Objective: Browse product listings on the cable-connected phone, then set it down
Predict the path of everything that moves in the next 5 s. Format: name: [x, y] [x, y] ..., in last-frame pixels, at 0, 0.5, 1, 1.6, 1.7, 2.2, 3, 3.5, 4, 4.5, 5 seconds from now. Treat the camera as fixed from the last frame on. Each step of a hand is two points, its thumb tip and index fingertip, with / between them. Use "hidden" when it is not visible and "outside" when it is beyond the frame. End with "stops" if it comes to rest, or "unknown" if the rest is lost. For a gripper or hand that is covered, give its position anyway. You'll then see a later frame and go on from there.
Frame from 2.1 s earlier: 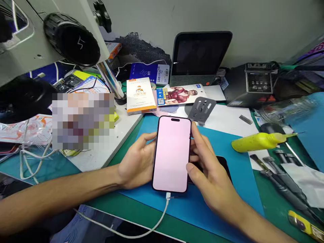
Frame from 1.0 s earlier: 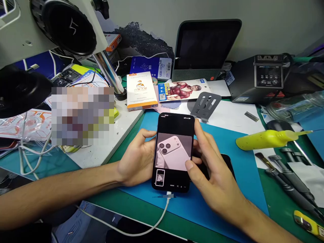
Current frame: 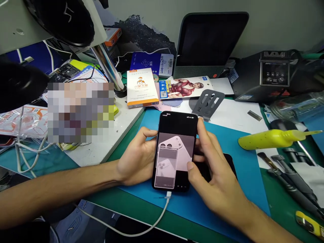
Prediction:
left hand: [159, 131]/[196, 143] [159, 131]/[195, 144] [158, 130]/[197, 141] [158, 129]/[198, 143] [157, 129]/[197, 143] [157, 130]/[194, 142] [157, 130]/[196, 146] [158, 130]/[198, 145] [155, 130]/[188, 151] [156, 131]/[193, 150] [157, 131]/[199, 147]
right hand: [187, 162]/[198, 119] [186, 162]/[199, 120] [187, 162]/[197, 120] [186, 162]/[198, 120] [185, 161]/[196, 119] [186, 161]/[197, 118] [176, 163]/[197, 119] [187, 162]/[198, 120] [186, 162]/[198, 120] [186, 160]/[195, 120] [180, 164]/[196, 119]

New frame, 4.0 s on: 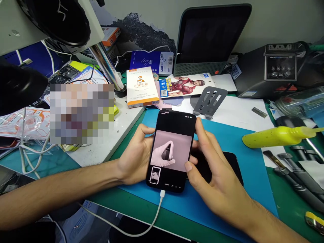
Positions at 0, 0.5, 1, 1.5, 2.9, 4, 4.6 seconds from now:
left hand: [156, 130]/[190, 151] [157, 130]/[195, 149] [158, 130]/[201, 146] [155, 130]/[192, 139] [158, 130]/[201, 144] [158, 130]/[201, 146] [158, 129]/[199, 143]

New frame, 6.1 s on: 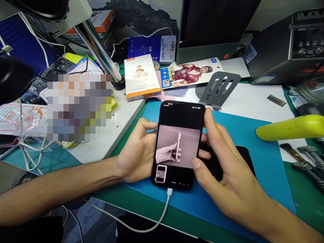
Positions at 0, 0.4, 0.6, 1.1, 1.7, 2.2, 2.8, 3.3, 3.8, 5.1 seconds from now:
left hand: [160, 123]/[209, 141] [159, 122]/[210, 140] [160, 123]/[209, 136] [160, 123]/[209, 134] [161, 125]/[210, 136] [161, 125]/[213, 136] [160, 124]/[198, 141] [159, 123]/[206, 140] [158, 122]/[210, 141] [167, 129]/[208, 138]
right hand: [195, 159]/[206, 108] [194, 157]/[205, 108] [194, 156]/[204, 108] [179, 167]/[206, 109] [193, 157]/[206, 108] [191, 159]/[210, 107] [192, 158]/[211, 105] [183, 164]/[209, 107] [189, 159]/[214, 107] [185, 161]/[205, 107]

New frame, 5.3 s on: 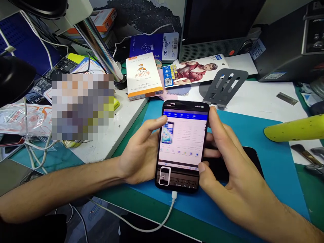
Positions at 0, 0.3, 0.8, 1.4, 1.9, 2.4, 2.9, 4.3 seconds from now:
left hand: [170, 116]/[214, 131] [169, 115]/[217, 135] [166, 115]/[207, 136] [168, 117]/[213, 134] [177, 156]/[215, 135] [170, 139]/[216, 142] [170, 120]/[211, 131] [163, 113]/[215, 136]
right hand: [198, 161]/[209, 108] [198, 159]/[209, 108] [193, 160]/[211, 107] [194, 161]/[209, 107] [179, 161]/[191, 100] [201, 164]/[213, 109] [193, 163]/[212, 108] [198, 161]/[210, 108]

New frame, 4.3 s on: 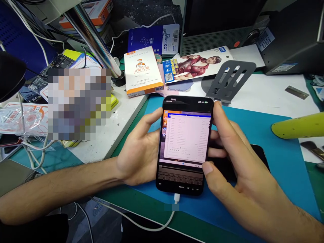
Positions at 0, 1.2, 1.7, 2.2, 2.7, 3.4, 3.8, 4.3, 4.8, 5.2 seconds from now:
left hand: [164, 110]/[220, 134] [163, 110]/[225, 132] [166, 112]/[226, 130] [164, 110]/[225, 136] [192, 160]/[225, 134] [172, 154]/[213, 134] [159, 163]/[214, 132] [158, 165]/[229, 132] [157, 165]/[227, 132] [164, 165]/[226, 134]
right hand: [201, 161]/[215, 104] [193, 165]/[221, 101] [197, 165]/[224, 102] [200, 164]/[225, 102] [196, 160]/[218, 103] [207, 159]/[219, 102] [209, 158]/[218, 102] [202, 161]/[220, 100] [207, 158]/[220, 101] [196, 163]/[219, 102]

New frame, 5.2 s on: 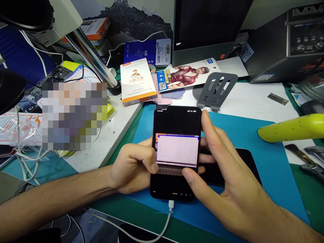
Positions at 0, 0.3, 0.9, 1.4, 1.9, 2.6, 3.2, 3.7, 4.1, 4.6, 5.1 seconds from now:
left hand: [154, 172]/[209, 141] [170, 178]/[204, 139] [156, 175]/[194, 138] [150, 173]/[214, 140] [147, 172]/[209, 142] [148, 173]/[210, 140] [149, 171]/[211, 139] [148, 172]/[210, 150] [154, 169]/[198, 148] [151, 169]/[179, 147] [154, 166]/[191, 140]
right hand: [186, 169]/[202, 112] [189, 167]/[203, 112] [191, 166]/[203, 111] [184, 167]/[200, 107] [197, 163]/[202, 110] [186, 166]/[202, 111] [195, 165]/[204, 111] [190, 166]/[206, 110] [188, 165]/[206, 109] [190, 170]/[211, 109] [202, 154]/[210, 105]

